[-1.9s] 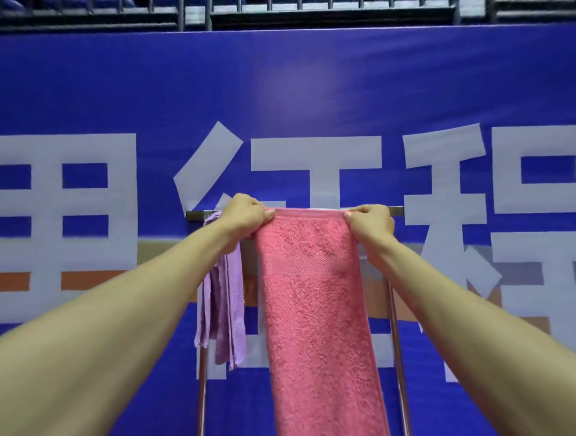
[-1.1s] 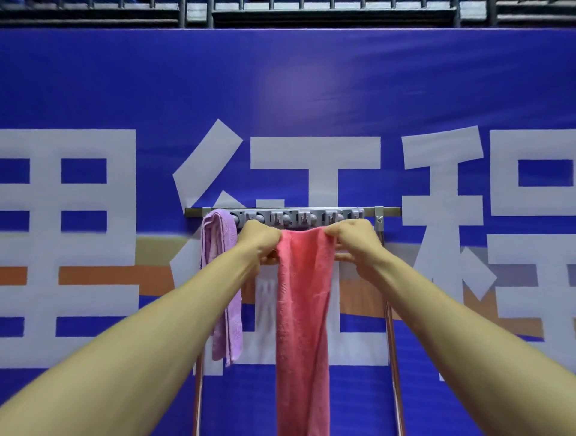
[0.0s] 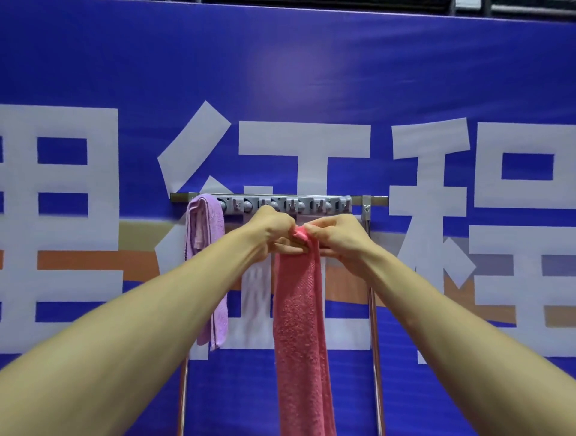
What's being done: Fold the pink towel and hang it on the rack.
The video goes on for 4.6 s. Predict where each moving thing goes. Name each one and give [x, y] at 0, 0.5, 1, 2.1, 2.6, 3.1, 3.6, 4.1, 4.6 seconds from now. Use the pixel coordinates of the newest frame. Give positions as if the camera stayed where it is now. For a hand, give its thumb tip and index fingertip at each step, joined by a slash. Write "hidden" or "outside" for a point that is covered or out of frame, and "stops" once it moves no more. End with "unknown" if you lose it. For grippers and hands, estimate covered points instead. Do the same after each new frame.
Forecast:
coral pink towel: [301, 342] [291, 337] [312, 331] [291, 379] [295, 372] [269, 379] [277, 303] [272, 266] [268, 259]
left hand: [293, 236]/[301, 239] [289, 231]/[292, 225] [304, 207]/[295, 210] [252, 275]/[261, 267] [288, 358]/[294, 358] [284, 295]/[292, 296] [290, 237]/[278, 271] [251, 245]/[262, 267] [248, 282]/[250, 295]
right hand: [303, 226]/[299, 231] [308, 228]/[304, 227] [311, 219]/[302, 233] [291, 272]/[285, 274] [305, 266]/[304, 257] [313, 308]/[308, 305] [295, 258]/[273, 285] [268, 232]/[264, 253] [283, 224]/[280, 244]

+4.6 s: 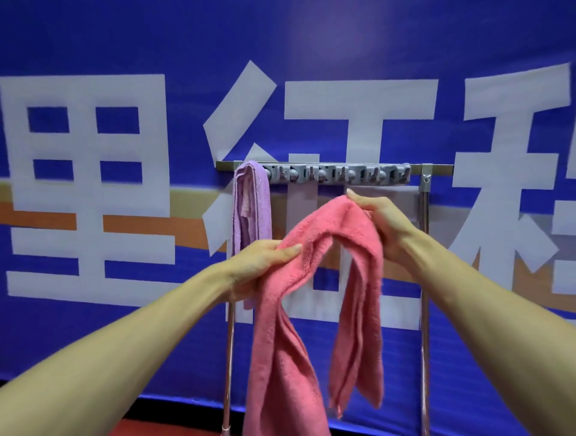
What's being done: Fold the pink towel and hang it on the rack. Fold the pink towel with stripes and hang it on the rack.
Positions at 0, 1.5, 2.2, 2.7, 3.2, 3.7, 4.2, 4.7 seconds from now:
coral pink towel: [320, 229] [285, 182] [286, 251] [277, 248] stops
left hand: [303, 250]/[305, 264] [271, 160]/[267, 157] [271, 201]/[277, 192] [278, 261]/[281, 257] [325, 420]/[330, 415] outside outside outside
right hand: [342, 190]/[339, 211] [304, 159]/[301, 162] [289, 200]/[295, 200] [303, 257]/[305, 262] [357, 413]/[357, 417] outside outside outside

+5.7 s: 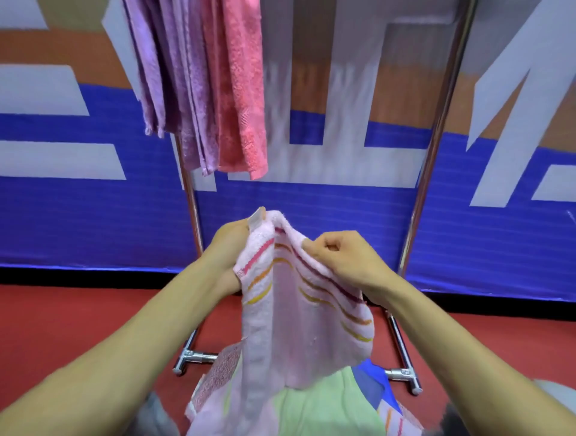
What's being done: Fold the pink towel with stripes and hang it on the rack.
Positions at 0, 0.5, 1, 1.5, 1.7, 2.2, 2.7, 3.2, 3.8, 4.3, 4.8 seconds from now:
pale pink striped towel: [288, 333] [271, 335] [287, 365] [287, 373] [285, 373] [295, 374] [299, 364] [287, 371] [283, 338] [291, 210] [336, 68]
left hand: [268, 213]/[287, 235] [255, 223]/[259, 234] [287, 258]/[293, 263] [293, 271]/[299, 263] [289, 270]/[302, 277] [319, 284]/[319, 266] [296, 278]/[287, 273] [280, 269]/[275, 269] [270, 212]/[263, 218] outside/[227, 2] outside
right hand: [300, 241]/[317, 264] [311, 259]/[307, 272] [313, 261]/[311, 277] [284, 291]/[301, 291] [300, 296]/[308, 288] [324, 262]/[314, 261] [343, 256]/[343, 258] [334, 272]/[336, 271] [345, 234]/[340, 236] [381, 2]/[381, 3] outside

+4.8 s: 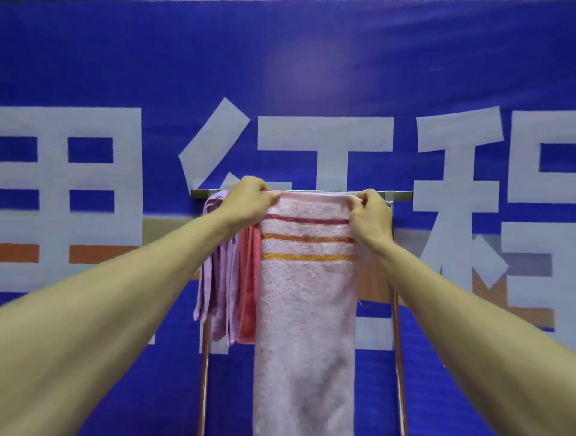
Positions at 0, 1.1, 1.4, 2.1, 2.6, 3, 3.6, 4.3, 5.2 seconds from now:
pale pink striped towel: [306, 328] [311, 338] [310, 338] [348, 363] [332, 338] [329, 377] [316, 369] [305, 323] [281, 261]
left hand: [279, 196]/[269, 209] [316, 228]/[320, 238] [318, 220]/[317, 228] [332, 244]/[334, 249] [296, 208]/[296, 203] [278, 266]/[290, 273] [321, 372]/[325, 369] [320, 279]/[321, 294] [290, 217]/[276, 244]
right hand: [352, 198]/[348, 204] [316, 226]/[316, 233] [316, 234]/[313, 229] [348, 236]/[347, 233] [330, 296]/[326, 298] [316, 269]/[313, 274] [333, 263]/[329, 274] [357, 304]/[364, 326] [284, 236]/[290, 256]

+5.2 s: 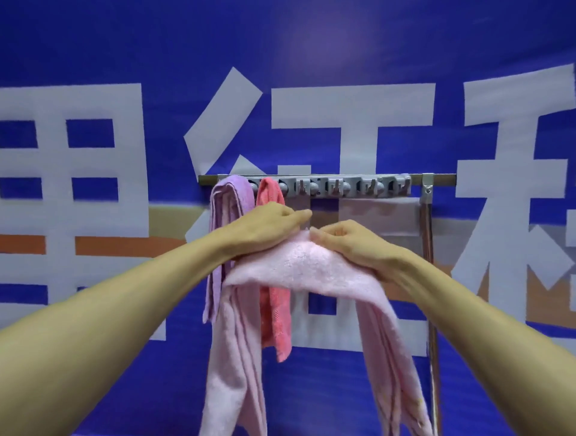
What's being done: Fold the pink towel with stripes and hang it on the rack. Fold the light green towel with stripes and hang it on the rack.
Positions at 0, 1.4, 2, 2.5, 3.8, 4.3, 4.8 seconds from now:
pale pink striped towel: [304, 265] [263, 215] [264, 260] [287, 258] stops
left hand: [314, 207]/[297, 240] [260, 184]/[259, 185] [255, 235]/[256, 224] [283, 315]/[288, 310] outside outside outside
right hand: [306, 230]/[314, 256] [278, 185]/[281, 181] [290, 226]/[300, 230] [311, 295]/[321, 311] outside outside outside

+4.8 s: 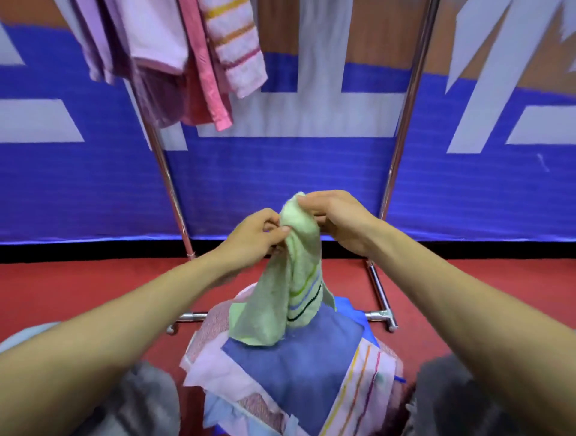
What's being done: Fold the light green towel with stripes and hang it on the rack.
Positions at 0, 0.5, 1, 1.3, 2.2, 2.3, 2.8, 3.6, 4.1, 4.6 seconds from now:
light green striped towel: [290, 279] [277, 254] [270, 248] [295, 264] [271, 295] [274, 292] [306, 275] [276, 299] [277, 300] [292, 297]
left hand: [291, 228]/[286, 231] [258, 177]/[266, 180] [250, 191]/[257, 195] [275, 205]/[285, 207] [286, 178]/[298, 209] [292, 182]/[292, 214] [262, 255]/[255, 267] [270, 212]/[274, 216] [264, 204]/[274, 222] [287, 233]/[285, 229]
right hand: [294, 199]/[294, 210] [283, 231]/[291, 218] [297, 187]/[287, 206] [314, 175]/[311, 171] [295, 197]/[293, 201] [300, 183]/[296, 193] [378, 141]/[358, 150] [280, 213]/[276, 216] [288, 219]/[280, 218] [299, 212]/[294, 210]

